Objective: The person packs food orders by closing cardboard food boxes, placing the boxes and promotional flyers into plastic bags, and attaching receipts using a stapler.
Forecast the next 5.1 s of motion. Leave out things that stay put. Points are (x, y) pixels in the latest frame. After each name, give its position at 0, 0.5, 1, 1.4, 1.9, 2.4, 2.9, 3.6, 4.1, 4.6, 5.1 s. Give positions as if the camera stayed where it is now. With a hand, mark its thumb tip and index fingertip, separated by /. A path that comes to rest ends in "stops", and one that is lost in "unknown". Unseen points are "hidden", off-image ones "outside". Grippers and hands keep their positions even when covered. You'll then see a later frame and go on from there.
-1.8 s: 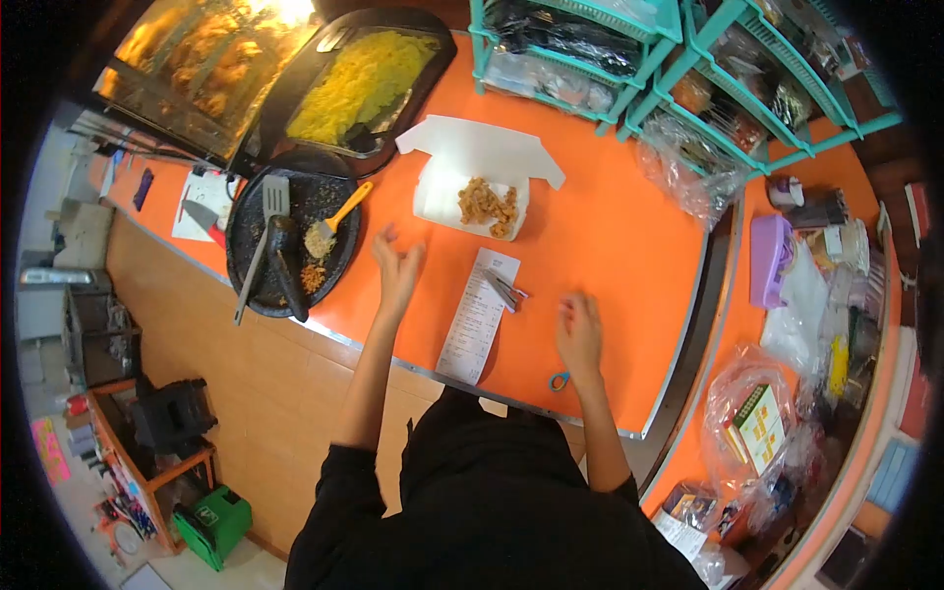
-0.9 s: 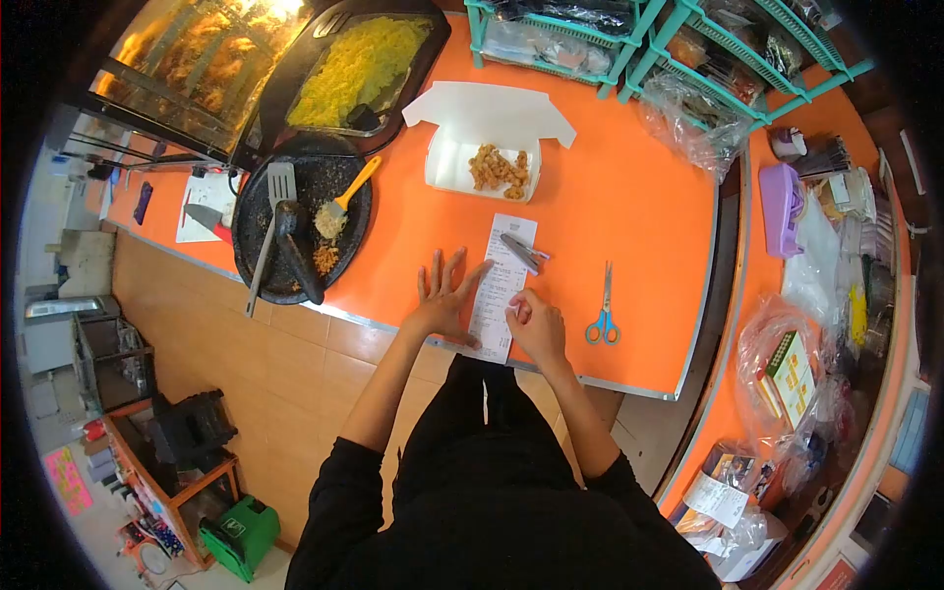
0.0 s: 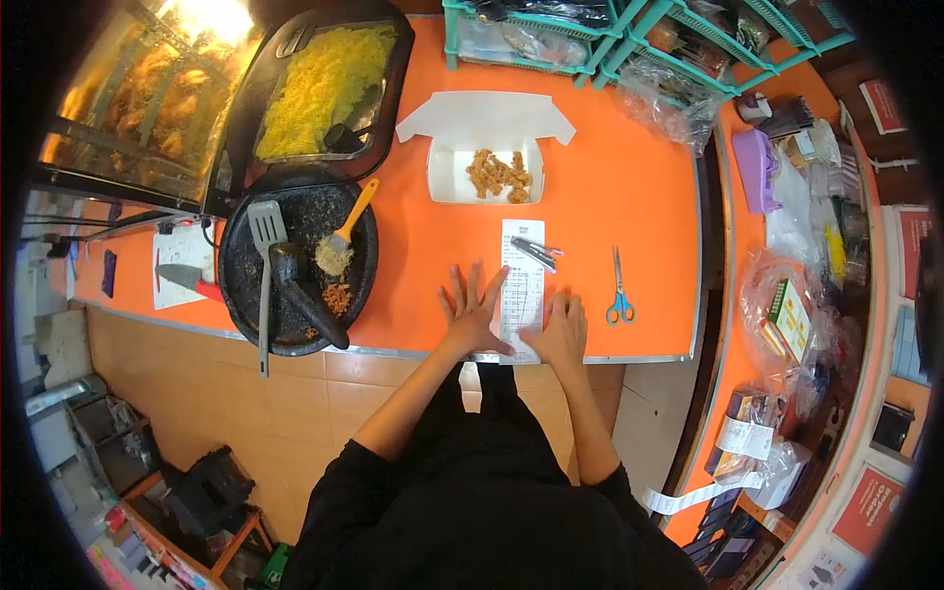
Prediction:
white paper receipt: (521, 292) (523, 292) (483, 288) (796, 376) (813, 369) (816, 358) (819, 359) (825, 353) (821, 357) (828, 363) (826, 369)
small metal and purple stapler: (535, 252) (535, 252) (535, 252) (535, 252) (535, 252) (535, 252) (662, 359) (860, 368) (856, 370) stops
left hand: (505, 354)/(504, 267) (523, 254)/(514, 230) (488, 254)/(471, 223) (809, 371)/(823, 359) (832, 361)/(835, 356) (821, 339)/(831, 342) (827, 345)/(837, 343) (836, 349)/(846, 343) (838, 349)/(847, 340) (840, 362)/(852, 354) (839, 365)/(853, 358)
right hand: (530, 324)/(556, 305) (667, 375)/(669, 376) (807, 382)/(812, 387) (835, 371)/(834, 357) (826, 360)/(833, 352) (652, 314)/(652, 309) (704, 355)/(695, 340) (855, 354)/(846, 352) (851, 357)/(847, 356) (852, 358)/(848, 363) (852, 357)/(847, 355)

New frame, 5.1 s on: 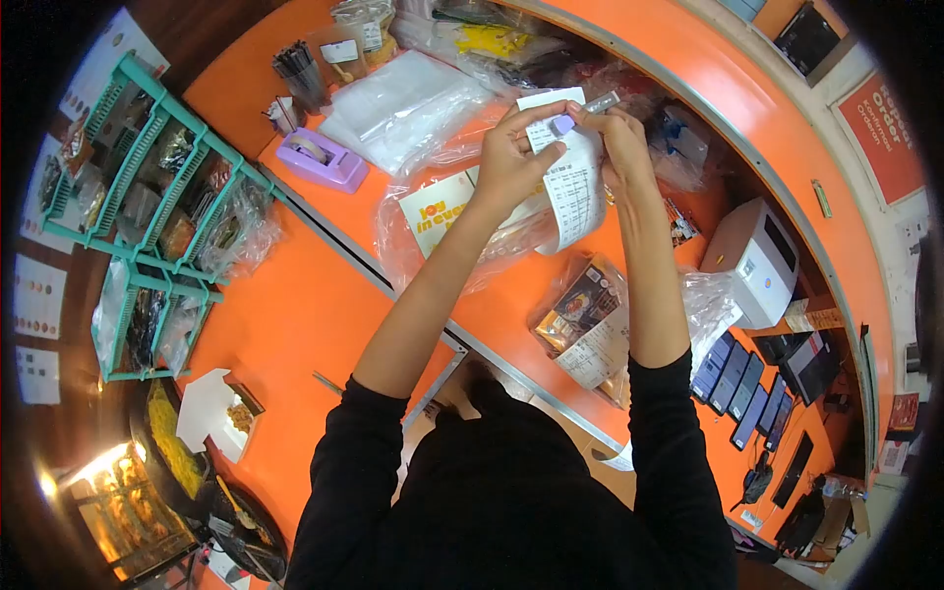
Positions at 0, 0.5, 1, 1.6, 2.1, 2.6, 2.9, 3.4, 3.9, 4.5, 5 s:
white paper receipt: (568, 170) (552, 158) (521, 218) stops
small metal and purple stapler: (584, 114) (594, 217) (298, 348) stops
clear plastic glove: hidden hidden hidden (99, 321) (61, 335) (99, 437) (119, 464) (120, 447) (111, 378) (333, 274) (352, 294)
clear plastic glove: hidden hidden hidden hidden hidden (110, 316) (108, 316) (70, 313) (117, 369) (342, 273) (361, 295)
left hand: (565, 144)/(567, 102) (534, 138)/(533, 97) (189, 374)/(202, 352) (145, 440)/(146, 424) (84, 387)/(86, 370) (102, 450)/(102, 435) (121, 474)/(121, 461) (117, 451)/(117, 441) (127, 386)/(119, 364) (328, 277)/(285, 257) (348, 300)/(346, 274)
right hand: (573, 102)/(575, 106) (567, 239)/(567, 215) (279, 348)/(275, 331) (91, 299)/(93, 291) (57, 322)/(60, 316) (109, 312)/(113, 291) (102, 306)/(105, 294) (61, 298)/(63, 289) (109, 372)/(110, 348) (415, 251)/(392, 192) (482, 242)/(427, 212)

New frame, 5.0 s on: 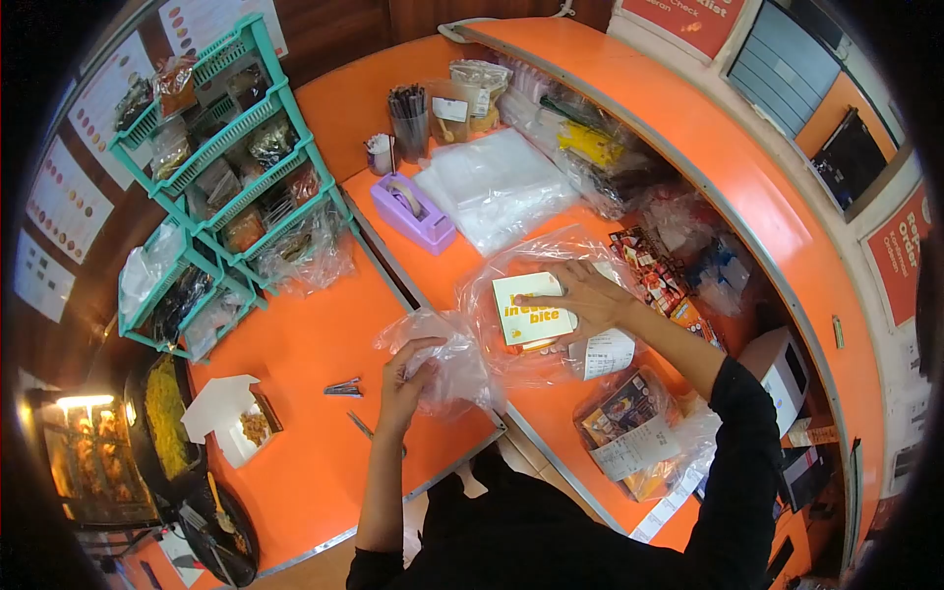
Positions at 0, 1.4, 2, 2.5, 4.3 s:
large clear plastic bag: (546, 307) (514, 328) (408, 444) hidden hidden
closed food box with yellow lettering: (543, 305) (526, 320) (427, 443) hidden hidden
left hand: (433, 363)/(438, 339) (535, 355)/(494, 285) (275, 559)/(268, 551) outside outside
right hand: (560, 339)/(524, 302) (570, 345)/(528, 288) (252, 471)/(248, 466) (205, 511)/(198, 508) unknown

